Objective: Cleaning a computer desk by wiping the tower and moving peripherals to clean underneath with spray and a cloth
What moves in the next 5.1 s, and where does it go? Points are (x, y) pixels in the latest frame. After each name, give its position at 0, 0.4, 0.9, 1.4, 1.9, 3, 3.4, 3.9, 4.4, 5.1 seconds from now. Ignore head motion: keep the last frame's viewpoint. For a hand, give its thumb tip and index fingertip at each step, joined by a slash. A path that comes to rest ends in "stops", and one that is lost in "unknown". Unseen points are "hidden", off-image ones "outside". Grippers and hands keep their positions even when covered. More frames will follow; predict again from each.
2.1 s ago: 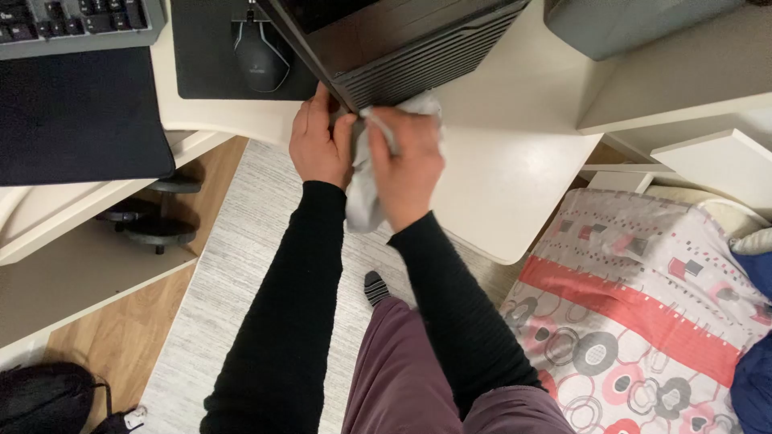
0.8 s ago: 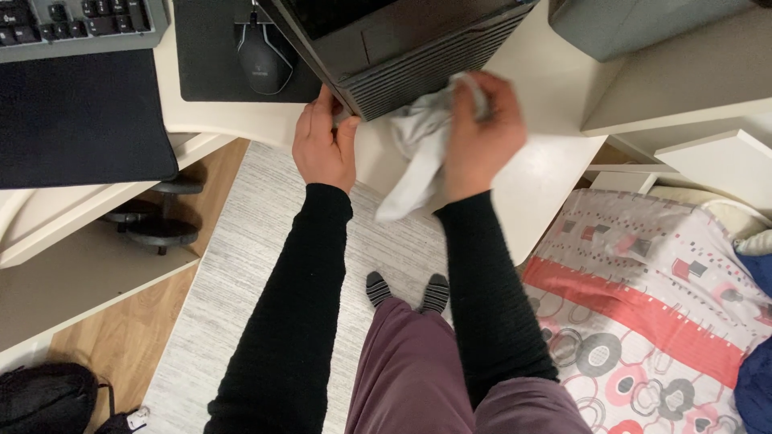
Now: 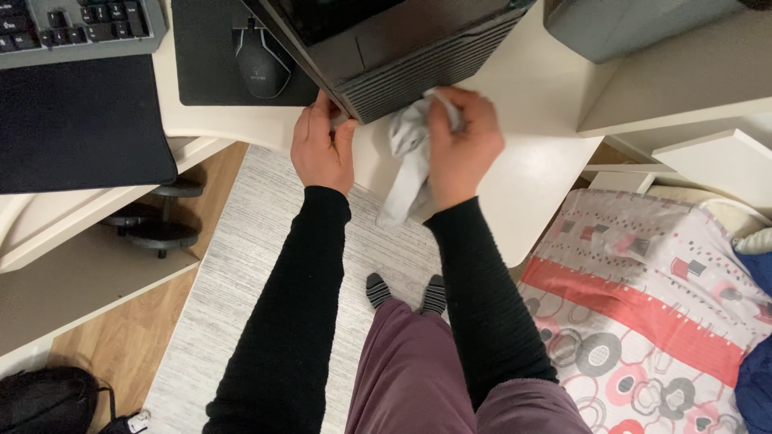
white cleaning cloth: (413, 145) (370, 174) (365, 176) (381, 160) (433, 133) (390, 163) (371, 170) (409, 154) (440, 122) (445, 96)
right hand: (437, 101)/(440, 96) (375, 132)/(384, 124) (376, 138)/(380, 132) (407, 114)/(410, 109) (476, 78)/(477, 73) (410, 115)/(416, 109) (386, 126)/(392, 121) (424, 107)/(428, 105) (481, 82)/(486, 67) (491, 49)/(500, 44)

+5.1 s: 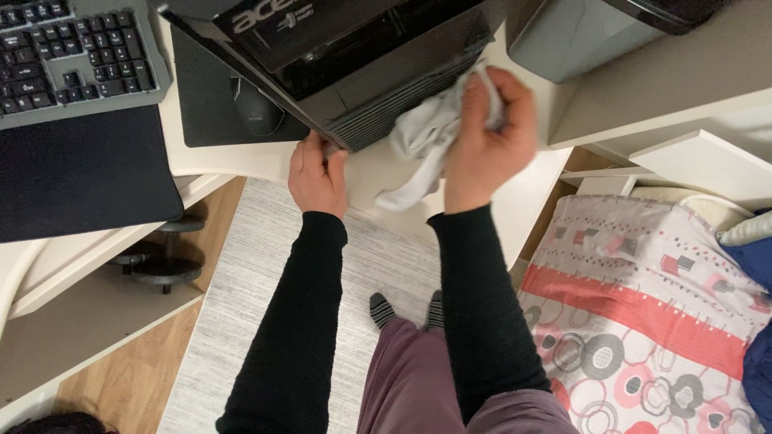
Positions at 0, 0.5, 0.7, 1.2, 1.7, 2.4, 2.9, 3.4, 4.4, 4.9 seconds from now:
white cleaning cloth: (432, 130) (412, 139) (385, 154) (293, 199) (407, 137) (419, 117) (338, 149) (277, 167) (289, 201) (370, 165)
left hand: (340, 151)/(317, 132) (339, 152)/(316, 133) (342, 149)/(315, 129) (305, 146)/(318, 125) (344, 154)/(318, 130) (341, 156)/(316, 130) (338, 158)/(316, 137) (333, 159)/(324, 136) (353, 160)/(328, 134) (348, 157)/(322, 133)
right hand: (471, 86)/(479, 81) (449, 85)/(456, 79) (424, 97)/(436, 87) (309, 151)/(314, 146) (462, 72)/(468, 78) (479, 57)/(483, 58) (404, 94)/(398, 91) (351, 116)/(344, 121) (326, 159)/(324, 157) (413, 116)/(415, 116)

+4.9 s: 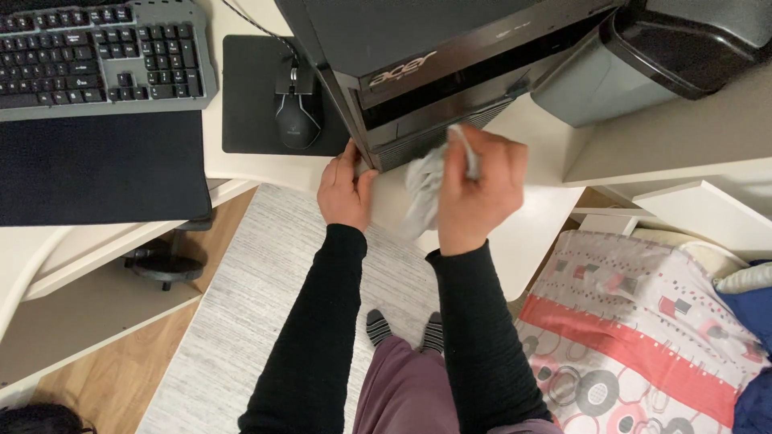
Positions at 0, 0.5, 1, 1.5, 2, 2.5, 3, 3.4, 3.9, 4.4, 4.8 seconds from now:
white cleaning cloth: (428, 181) (443, 175) (388, 196) (487, 156) (429, 157) (364, 177) (421, 161) (511, 142) (497, 154) stops
black Acer computer tower: (434, 63) (434, 63) (434, 63) outside outside outside outside outside stops
black and silver gaming mouse: (298, 113) (298, 113) (298, 113) (298, 113) (298, 113) (298, 113) (298, 113) (298, 113) (283, 68) (316, 197) (275, 285)
small black mouse pad: (280, 96) (280, 96) (280, 96) (280, 96) (280, 96) (280, 96) (280, 96) (280, 96) (290, 73) (274, 77) (178, 108)
left hand: (373, 167)/(351, 142) (374, 167)/(351, 142) (375, 166)/(353, 141) (372, 160)/(349, 134) outside outside (206, 5)/outside (259, 179)/(268, 177) (255, 111)/(252, 122) (256, 104)/(263, 123) (186, 128)/(194, 105)
right hand: (452, 135)/(455, 136) (471, 123)/(478, 129) (411, 154)/(417, 158) (558, 51)/(565, 13) (537, 38)/(533, 35) (453, 95)/(447, 97) (471, 88)/(475, 93) (465, 168)/(466, 159) (243, 88)/(273, 27) (278, 202)/(279, 166) (147, 319)/(159, 237)

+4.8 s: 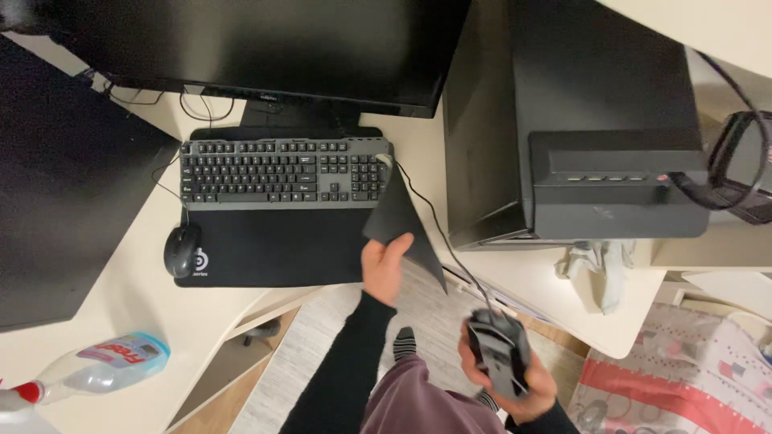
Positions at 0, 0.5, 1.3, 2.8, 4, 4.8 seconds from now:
black Acer computer tower: (579, 139) (579, 139) (579, 139) (546, 147) (527, 95) (526, 105)
black and silver gaming mouse: (501, 352) (540, 322) (583, 290) (602, 252) hidden (607, 236)
small black mouse pad: (404, 224) (410, 324) (537, 302) (590, 249) (590, 249) (589, 240)
left hand: (407, 238)/(405, 220) (395, 343)/(393, 335) (530, 321)/(520, 315) (451, 242)/(443, 245) (478, 204)/(441, 175) (548, 262)/(523, 258)
right hand: (529, 372)/(469, 321) outside (587, 306)/(596, 280) (518, 242)/(536, 246) (537, 186)/(546, 155) (589, 245)/(624, 212)

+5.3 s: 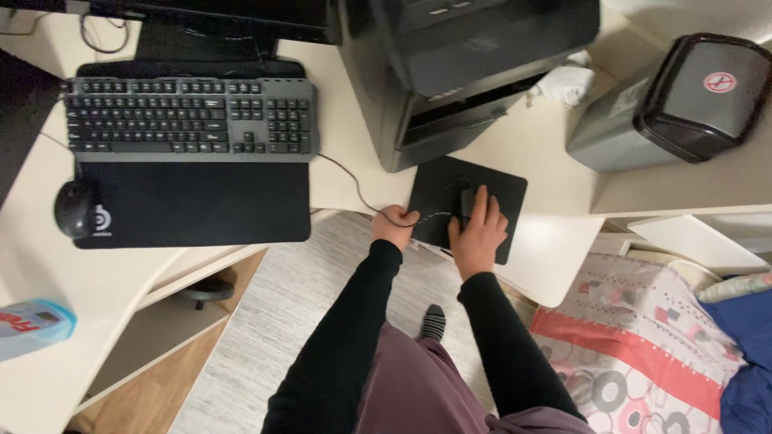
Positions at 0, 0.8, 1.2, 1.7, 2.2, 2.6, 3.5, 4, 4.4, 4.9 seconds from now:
black and silver gaming mouse: (470, 207) (471, 178) stops
small black mouse pad: (464, 209) (475, 171) stops
gray and black keyboard: (191, 118) (191, 118) (191, 118) (217, 101) (211, 63) (243, 74) (179, 100) stops
large black SteelSeries mouse pad: (191, 181) (191, 181) (191, 181) (198, 158) (162, 205) (135, 198) (61, 201) stops
rounded black mouse: (76, 209) (76, 209) (76, 209) (76, 209) (76, 209) (76, 209) (76, 209) (76, 209) (76, 209) (117, 187)
spray bottle with blue cleaner: (31, 328) (31, 328) (31, 328) (31, 328) (31, 328) (31, 328) (31, 328) outside outside outside
left hand: (417, 218)/(409, 223) (229, 310)/(233, 307) (163, 258)/(166, 255) (152, 208)/(170, 219) (133, 304)/(146, 301) (112, 303)/(130, 304) (123, 323)/(108, 335) outside outside (100, 261)/(100, 260)
right hand: (456, 222)/(483, 187) (365, 278)/(364, 263) (302, 144)/(320, 127) (335, 71)/(345, 88) (338, 47)/(343, 77) (364, 53)/(378, 79) (253, 169)/(254, 155) (106, 290)/(54, 267) (75, 300)/(82, 285) (91, 224)/(83, 168)

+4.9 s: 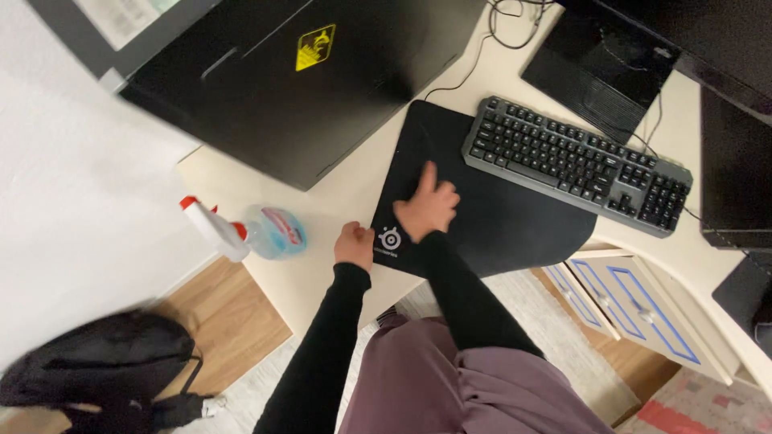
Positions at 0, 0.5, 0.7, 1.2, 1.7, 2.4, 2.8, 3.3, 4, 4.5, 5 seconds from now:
large black SteelSeries mouse pad: (476, 199) (481, 216) (453, 244) (387, 269) (376, 267) (378, 220) (376, 201) (396, 217) stops
rounded black mouse: (490, 205) (549, 201) (555, 196) (497, 221) (523, 127) (531, 143) stops
spray bottle with blue cleaner: (257, 231) (257, 231) (257, 231) (257, 231) (257, 231) (257, 231) (141, 202) outside outside outside hidden
left hand: (371, 231)/(356, 227) (406, 205)/(392, 208) (374, 252)/(363, 256) (327, 309)/(320, 310) (313, 296)/(317, 293) (309, 273)/(305, 279) (237, 208)/(193, 211) (219, 213)/(193, 207) (117, 161)/(117, 130) (5, 80)/(29, 77) (49, 46)/(62, 20)
right hand: (406, 207)/(435, 167) (549, 211)/(552, 186) (553, 207)/(553, 181) (486, 217)/(476, 202) (509, 142)/(530, 114) (442, 137)/(451, 130) (396, 169)/(398, 134) (357, 198)/(372, 171) (322, 224)/(332, 207) (352, 230)/(363, 195) (367, 258)/(381, 209)

